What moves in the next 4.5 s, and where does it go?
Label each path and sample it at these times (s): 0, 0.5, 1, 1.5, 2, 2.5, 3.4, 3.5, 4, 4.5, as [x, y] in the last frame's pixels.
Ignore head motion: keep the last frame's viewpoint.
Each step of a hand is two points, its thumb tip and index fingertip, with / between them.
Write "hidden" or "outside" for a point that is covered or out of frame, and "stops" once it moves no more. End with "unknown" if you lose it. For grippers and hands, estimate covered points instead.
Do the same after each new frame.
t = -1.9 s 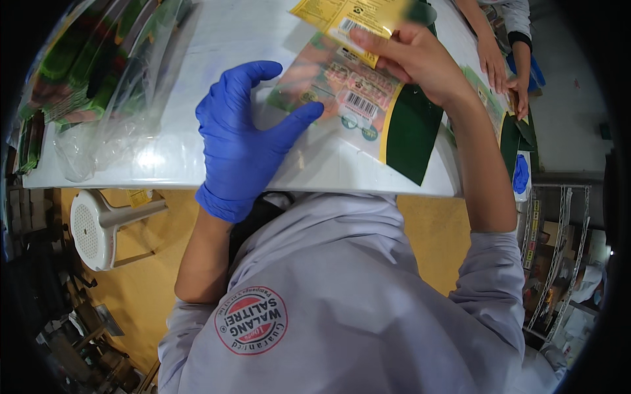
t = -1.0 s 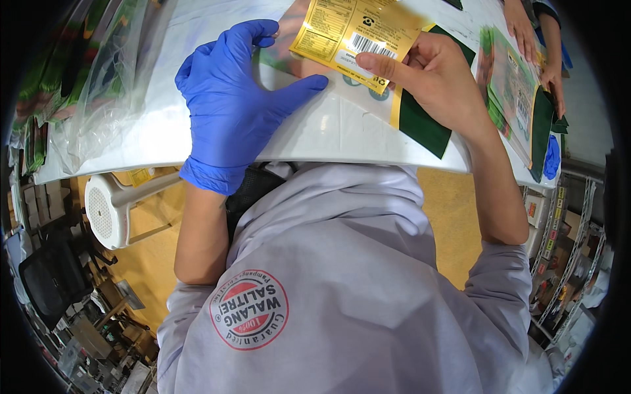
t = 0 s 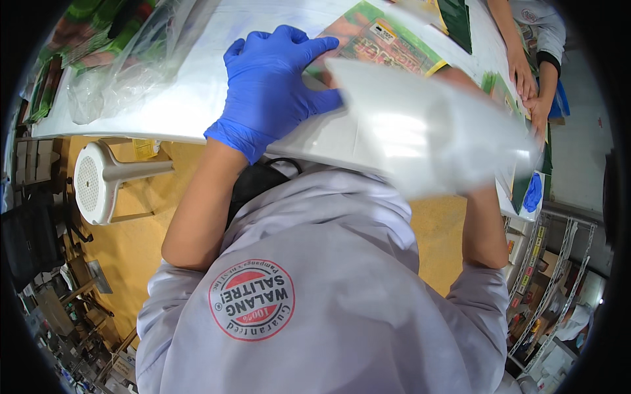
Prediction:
green and clear printed pouch: [380, 49] [380, 49] [380, 49] [380, 49] [380, 49] [380, 49] [380, 49] [380, 49] [399, 80] outside
yellow nutrition label sticker: [429, 128] [386, 57] [384, 59] [379, 63] [378, 48] [405, 44] [384, 57] [384, 57] [379, 60] outside
left hand: [332, 91]/[332, 46] [329, 92]/[332, 40] [334, 92]/[337, 43] [333, 84]/[319, 43] [367, 152]/[371, 91] [365, 152]/[374, 91] [364, 149]/[371, 91] [361, 146]/[370, 86] [371, 150]/[381, 62] [359, 152]/[378, 71]
right hand: [417, 103]/[419, 89] [385, 82]/[388, 88] [380, 85]/[384, 89] [379, 87]/[379, 81] [362, 89]/[407, 79] [365, 27]/[329, 36] outside outside [397, 51]/[406, 33] outside

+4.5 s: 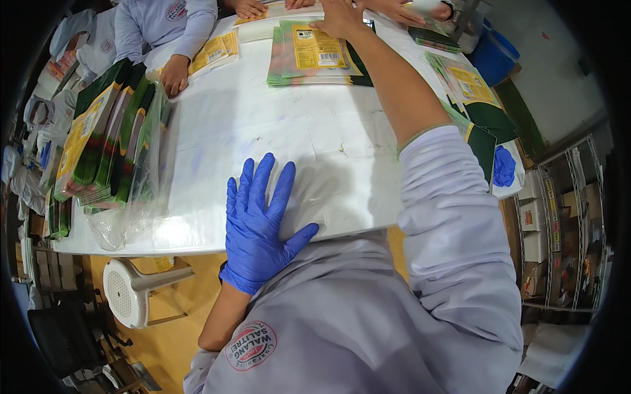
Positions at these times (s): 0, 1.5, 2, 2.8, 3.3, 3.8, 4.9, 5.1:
green and clear printed pouch: [327, 53] [349, 66] stops
yellow nutrition label sticker: [318, 47] [339, 66] stops
green and clear printed pouch: [475, 143] [288, 168] [279, 172] stops
yellow nutrition label sticker: hidden hidden hidden hidden hidden hidden [230, 45] [253, 38]
left hand: [309, 225]/[289, 164] [273, 212]/[257, 173] [277, 211]/[258, 173] [278, 210]/[255, 169] unknown
right hand: [319, 15]/outside [450, 173]/[442, 144] [249, 89]/[247, 74] [238, 89]/[245, 91] [238, 91]/[245, 94] [221, 84]/[234, 103] [230, 58]/[246, 74] [246, 46]/[266, 57]

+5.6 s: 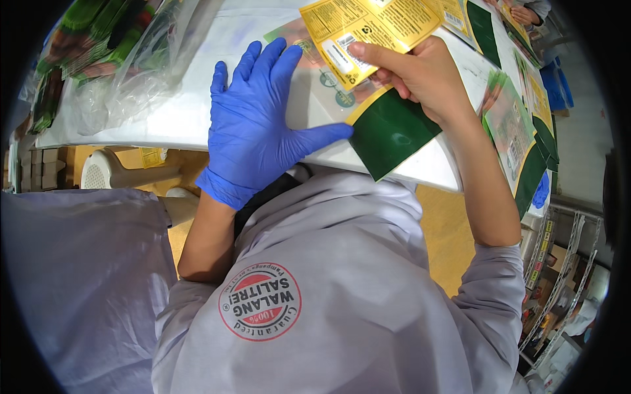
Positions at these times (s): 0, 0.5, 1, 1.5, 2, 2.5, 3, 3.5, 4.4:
green and clear printed pouch: [355, 94] [344, 93] [349, 105] [349, 105] [349, 105] [349, 105] [349, 105] [347, 97] [453, 6]
yellow nutrition label sticker: [370, 28] [382, 32] [340, 59] [341, 60] [340, 64] [331, 64] [331, 73] [329, 67] outside
green and clear printed pouch: [515, 143] [515, 143] [515, 143] [515, 143] [515, 143] [515, 143] [515, 143] [515, 143] [504, 120]
left hand: [335, 130]/[292, 53] [327, 132]/[279, 75] [328, 132]/[244, 50] [330, 132]/[249, 49] [341, 159]/[297, 67] [339, 169]/[331, 105] [336, 166]/[328, 105] [333, 163]/[323, 95] [485, 200]/[505, 152]
right hand: [351, 54]/[365, 64] [361, 52]/[377, 62] [345, 86]/[341, 56] [346, 91]/[343, 66] [344, 90]/[343, 67] [353, 49]/[411, 36] outside/[302, 15] [358, 49]/[383, 38] outside

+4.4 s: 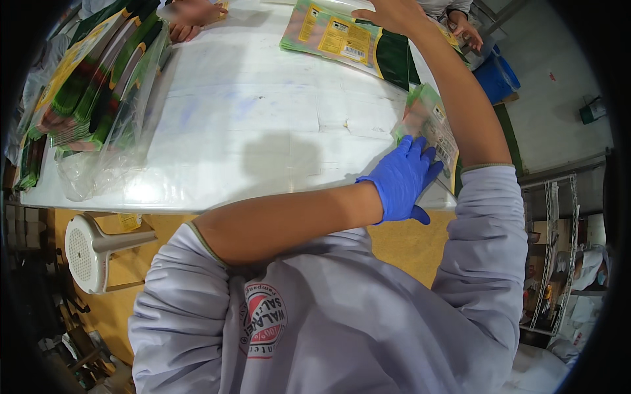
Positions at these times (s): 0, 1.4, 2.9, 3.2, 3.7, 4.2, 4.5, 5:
green and clear printed pouch: [360, 45] [372, 78] [372, 78] [372, 78] [372, 78] [372, 78] [372, 78] hidden
yellow nutrition label sticker: [347, 40] [324, 47] [324, 47] [324, 47] [324, 47] [324, 47] [324, 47] hidden
green and clear printed pouch: [432, 133] [291, 133] [298, 152] [298, 152] [298, 152] [298, 152] [298, 152] [348, 66]
yellow nutrition label sticker: hidden [282, 3] [283, 129] [283, 129] [277, 139] [289, 124] [283, 136] [328, 59]
left hand: [425, 212]/[435, 162] [277, 193]/[273, 159] [266, 213]/[263, 179] [266, 213]/[263, 179] [278, 213]/[273, 164] [272, 213]/[279, 180] [269, 212]/[277, 180] [289, 216]/[280, 172]
right hand: [363, 15]/outside [260, 14]/[279, 21] [284, 159]/[285, 129] [283, 160]/[286, 133] [287, 155]/[310, 136] [275, 104]/[237, 134] [302, 78]/[312, 72] [346, 40]/[364, 32]

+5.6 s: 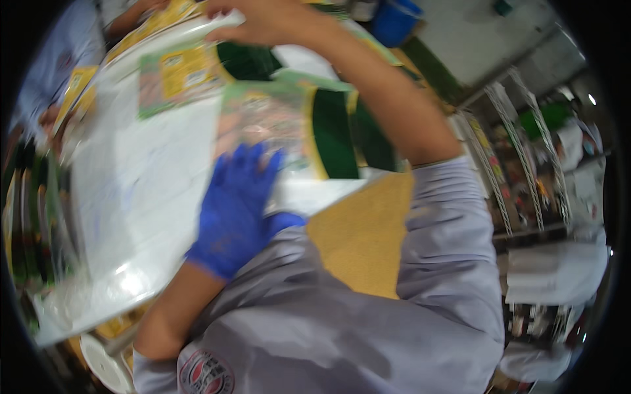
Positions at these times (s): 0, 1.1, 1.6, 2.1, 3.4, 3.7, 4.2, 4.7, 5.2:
green and clear printed pouch: [286, 130] [162, 199] [148, 223] [148, 223] [148, 223] [148, 223] [148, 223] [148, 223] [169, 188]
yellow nutrition label sticker: hidden [71, 91] [78, 86] [115, 202] [126, 216] [124, 223] [123, 221] [127, 205] [152, 187]
left hand: [294, 215]/[279, 153] [180, 253]/[149, 211] [180, 257]/[145, 219] [189, 273]/[159, 244] [186, 269]/[156, 245] [189, 270]/[146, 228] [189, 263]/[151, 224] [187, 262]/[152, 227] [186, 261]/[144, 222]
right hand: [206, 44]/[208, 22] [118, 121]/[137, 119] [85, 86]/[100, 87] [147, 213]/[160, 197] [153, 223]/[161, 206] [157, 220]/[169, 201] [141, 169]/[155, 115] [115, 187]/[113, 192] [173, 146]/[190, 125]

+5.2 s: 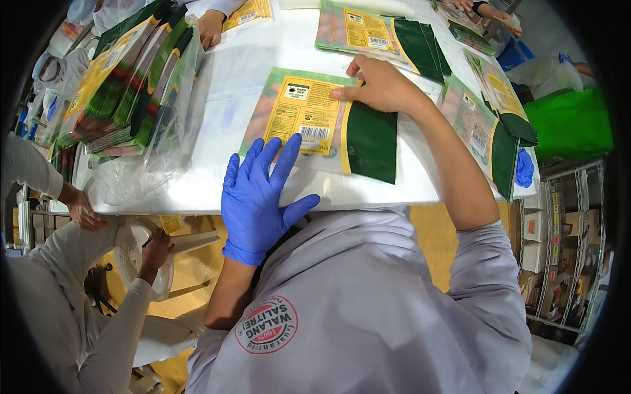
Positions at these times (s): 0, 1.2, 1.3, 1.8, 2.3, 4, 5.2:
green and clear printed pouch: [320, 123] [366, 42] stops
yellow nutrition label sticker: [304, 114] [356, 36] stops
green and clear printed pouch: [480, 133] [431, 130] [380, 129] [362, 133] [360, 130] [364, 155] [371, 185]
yellow nutrition label sticker: hidden hidden hidden hidden [266, 7] [352, 99] [363, 134]
left hand: [315, 196]/[295, 139] [422, 202]/[411, 136] [386, 207]/[367, 138] [373, 207]/[356, 136] [369, 208]/[346, 139] [348, 228]/[332, 163] [316, 139]/[311, 136]
right hand: [338, 89]/[356, 79] [397, 13]/[403, 10] [359, 25]/[370, 27] outside outside/[299, 21] [362, 118]/[367, 119] [372, 130]/[362, 92]

